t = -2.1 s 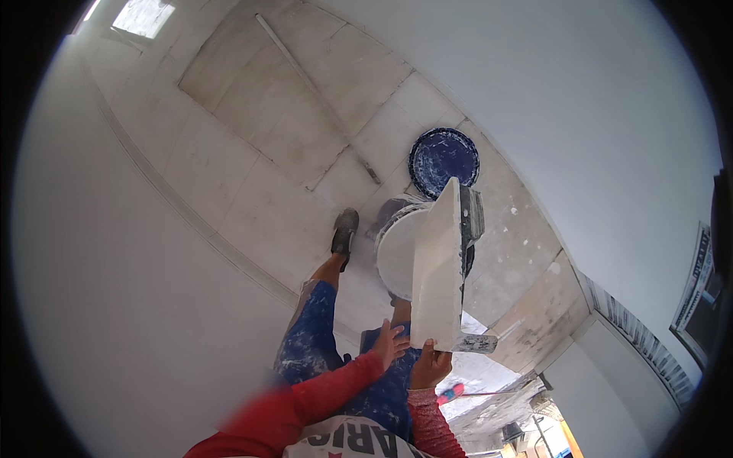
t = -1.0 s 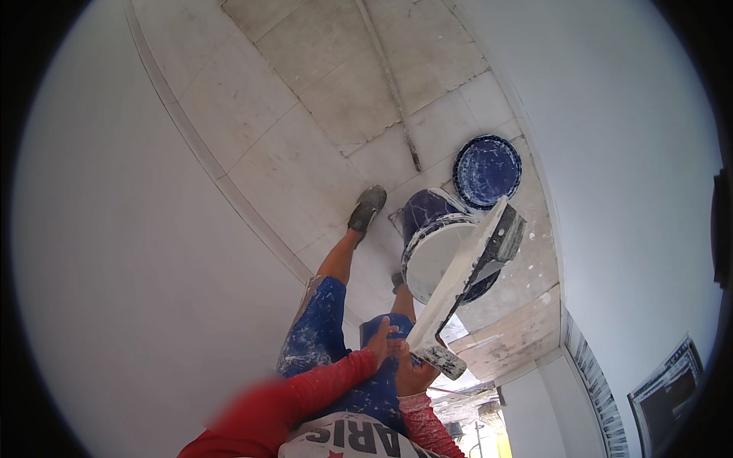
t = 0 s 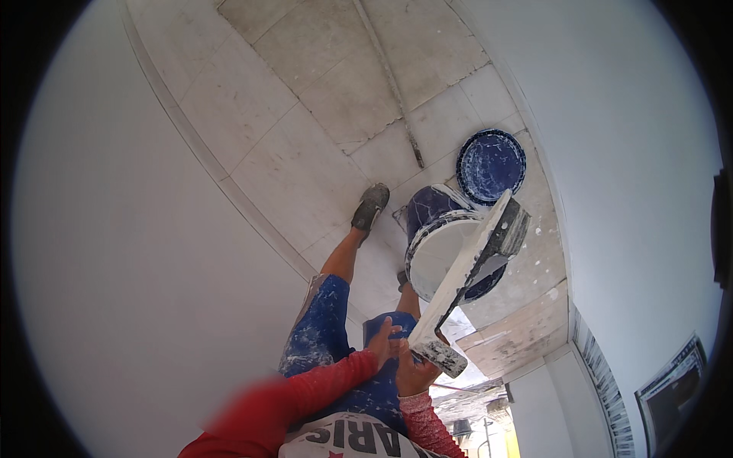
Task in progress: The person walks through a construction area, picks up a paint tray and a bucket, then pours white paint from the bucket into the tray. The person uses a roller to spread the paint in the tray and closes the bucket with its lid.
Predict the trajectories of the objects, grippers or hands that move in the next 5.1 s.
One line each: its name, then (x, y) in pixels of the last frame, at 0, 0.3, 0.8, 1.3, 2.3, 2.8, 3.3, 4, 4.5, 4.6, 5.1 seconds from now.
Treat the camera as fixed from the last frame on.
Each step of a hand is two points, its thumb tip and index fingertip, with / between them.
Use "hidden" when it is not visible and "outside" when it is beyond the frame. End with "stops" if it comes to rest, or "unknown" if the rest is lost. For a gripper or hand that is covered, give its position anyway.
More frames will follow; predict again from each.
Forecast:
white paint-coated tray: (467, 276) (467, 276) (465, 283) (488, 302) (465, 338) (436, 338) (429, 338) (440, 335) (464, 351) (459, 354) (457, 353)
paint roller: hidden hidden hidden hidden hidden (445, 294) (458, 288) (480, 278) (488, 362) (483, 381) (468, 410)
left hand: (386, 318)/(400, 329) (385, 317)/(399, 327) (381, 317)/(398, 327) (408, 348)/(413, 342) (423, 364)/(399, 354) (399, 355)/(357, 364) (392, 345)/(357, 357) (417, 319)/(377, 330) (468, 322)/(422, 326) (465, 322)/(426, 322) (460, 320)/(438, 306)
right hand: (403, 342)/(427, 331) (401, 341)/(427, 328) (409, 346)/(433, 335) (484, 369)/(496, 358) (460, 385)/(459, 382) (457, 286)/(455, 282) (452, 275)/(451, 275) (465, 332)/(462, 329) (479, 441)/(475, 426) outside/(472, 451) outside

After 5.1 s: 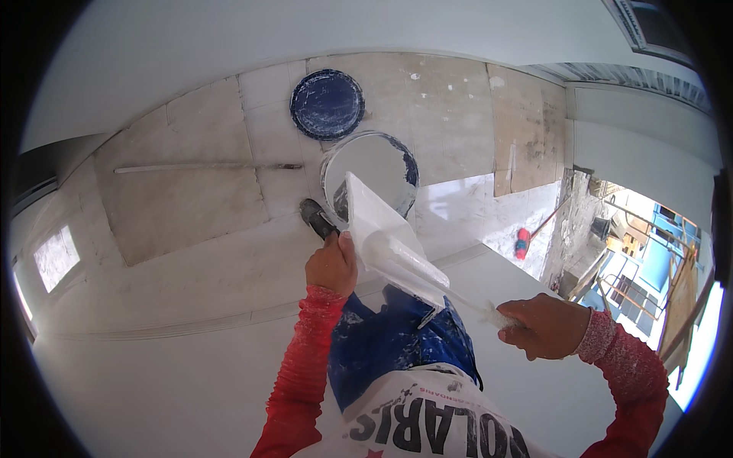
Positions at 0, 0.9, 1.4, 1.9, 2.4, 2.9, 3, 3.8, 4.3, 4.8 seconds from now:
white paint-coated tray: (389, 246) (387, 238) (389, 231) (389, 233) (387, 234) (387, 227) (387, 227) (392, 226) stops
paint roller: (426, 275) (411, 258) (408, 223) (408, 221) (390, 223) (375, 215) (376, 214) (377, 208) (385, 208) (398, 184)
left hand: (347, 237)/(340, 242) (336, 237)/(337, 246) (331, 231)/(336, 246) (331, 237)/(333, 255) (326, 234)/(330, 250) (330, 221)/(332, 242) (334, 219)/(335, 240) (340, 223)/(341, 241) (338, 230)/(339, 244) (335, 229)/(339, 248)
right hand: (503, 333)/(510, 328) (478, 308)/(490, 316) (456, 261)/(464, 270) (440, 249)/(451, 258) (412, 242)/(421, 247) (394, 237)/(399, 238) (397, 235)/(400, 238) (402, 223)/(402, 223) (407, 212)/(414, 209) (426, 199)/(442, 205)

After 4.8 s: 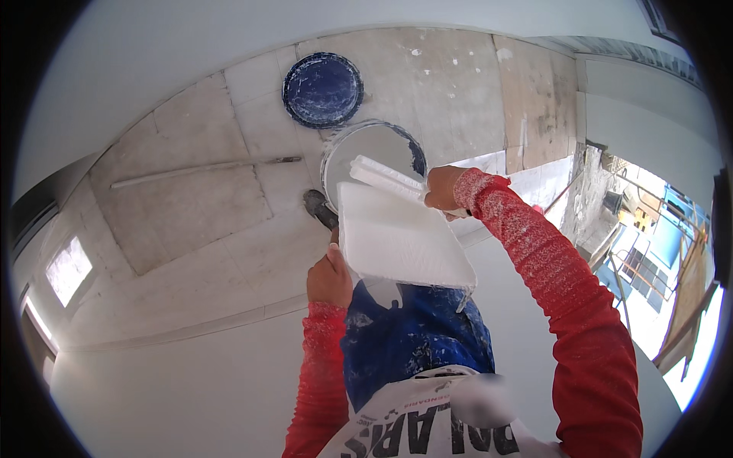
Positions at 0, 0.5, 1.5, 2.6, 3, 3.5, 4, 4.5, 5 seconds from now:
white paint-coated tray: (401, 238) (399, 242) (399, 244) (395, 243) (396, 242) (396, 240) (394, 236) stops
paint roller: (401, 185) (422, 218) (430, 266) (407, 230) (394, 223) (384, 214) (381, 203) (374, 185) (402, 196)
left hand: (334, 244)/(341, 260) (345, 271)/(348, 283) (390, 293)/(370, 281) (394, 297)/(374, 285) (390, 293)/(369, 280) (380, 288)/(363, 279) (386, 285)/(372, 277) (395, 288)/(375, 287) (409, 298)/(390, 291)
right hand: (432, 202)/(450, 207) (491, 288)/(492, 262) (511, 335)/(515, 301) (461, 267)/(467, 260) (439, 236)/(450, 238) (419, 235)/(420, 231) (420, 221)/(423, 219) (424, 213)/(428, 207) (483, 252)/(487, 228)

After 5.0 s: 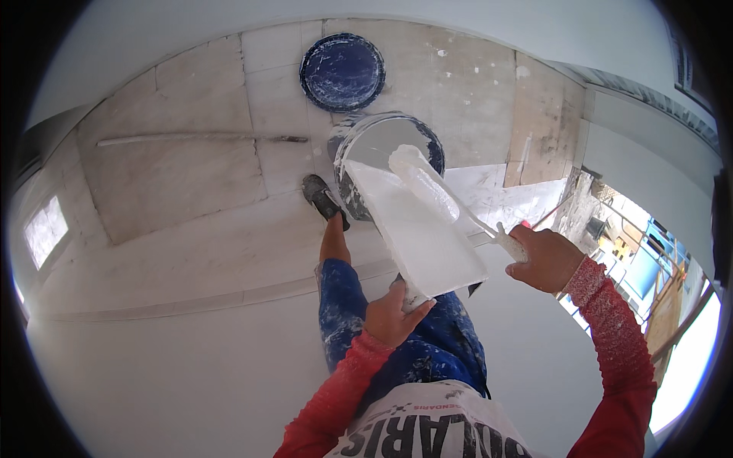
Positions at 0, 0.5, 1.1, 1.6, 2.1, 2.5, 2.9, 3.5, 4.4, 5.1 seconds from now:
white paint-coated tray: (417, 234) (416, 231) (414, 232) (414, 233) (402, 228) (400, 228) (412, 227) (419, 237) (437, 221) (442, 223)
paint roller: (441, 197) (477, 212) (450, 237) (446, 279) (438, 227) (433, 213) (445, 202) (459, 207) (439, 192) (448, 180)
left hand: (431, 303)/(410, 293) (426, 307)/(402, 297) (419, 312)/(394, 307) (411, 312)/(388, 294) (405, 307)/(382, 287) (398, 307)/(384, 282) (410, 300)/(392, 276) (410, 303)/(384, 283) (440, 277)/(414, 261) (445, 274)/(417, 257)
right hand: (517, 265)/(519, 242) (547, 285)/(539, 268) (531, 307)/(515, 303) (523, 337)/(503, 338) (477, 284)/(460, 288) (439, 248)/(420, 256) (437, 236)/(432, 240) (446, 241)/(440, 247) (443, 214)/(435, 222) (459, 211)/(446, 218)

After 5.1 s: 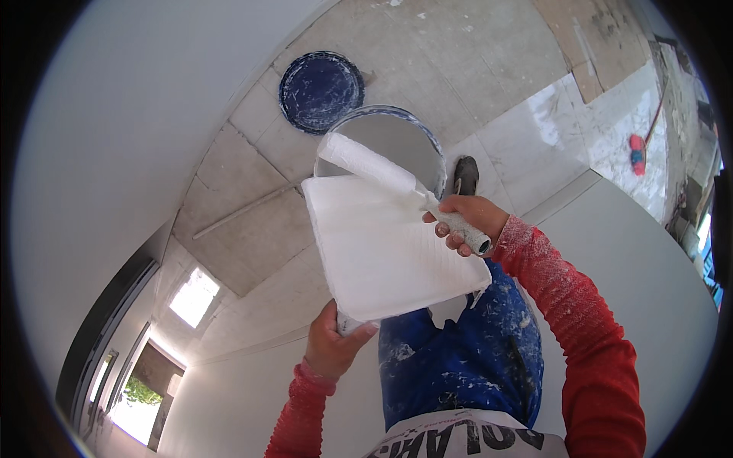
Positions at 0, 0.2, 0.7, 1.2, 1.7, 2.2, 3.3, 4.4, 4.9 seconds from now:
white paint-coated tray: (387, 248) (384, 250) (379, 255) (391, 253) (381, 263) (377, 261) (372, 263) (370, 271) (369, 272)
paint roller: (392, 181) (392, 179) (392, 168) (410, 175) hidden hidden (420, 153) stops
left hand: (377, 323)/(361, 298) (377, 324)/(360, 300) (389, 339)/(366, 320) (394, 360)/(368, 338) (391, 378)/(365, 345) (390, 379)/(359, 344) (380, 379)/(355, 365) (373, 380)/(360, 363) (371, 381)/(351, 369)
right hand: (443, 207)/(432, 221) (452, 212)/(442, 226) (423, 201)/(419, 210) (398, 178)/(401, 174) (394, 165)/(397, 164) (407, 156)/(407, 150) (382, 320)/(335, 324) (369, 211)/(354, 174) (387, 211)/(381, 179)

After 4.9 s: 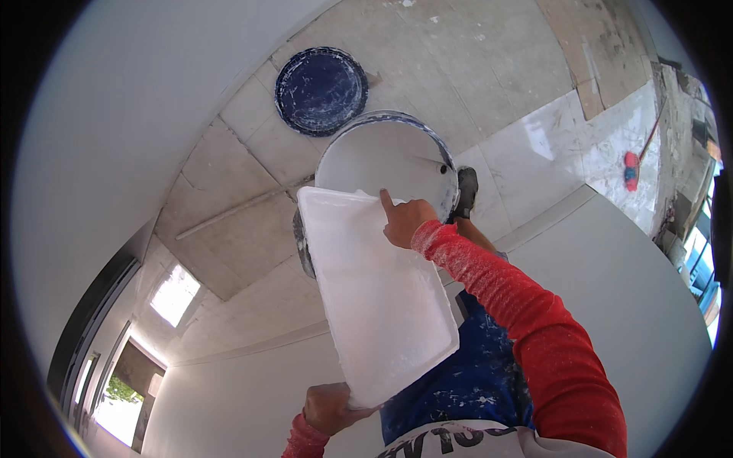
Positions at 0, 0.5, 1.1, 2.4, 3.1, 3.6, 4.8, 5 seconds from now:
white paint-coated tray: (376, 292) (379, 286) (365, 289) (364, 290) (369, 287) (360, 300) (466, 28) (467, 33)
left hand: (380, 406)/(358, 394) (381, 405)/(357, 395) (364, 403)/(344, 380) (364, 406)/(349, 388) (370, 399)/(350, 386) (366, 422)/(343, 410) (465, 90)/(447, 80) (476, 95)/(453, 83)
right hand: (394, 225)/(388, 190) (444, 234)/(430, 198) (472, 287)/(446, 260) (369, 234)/(374, 195) (410, 232)/(390, 194) (466, 252)/(449, 220) (519, 29)/(521, 19) (512, 34)/(514, 21)

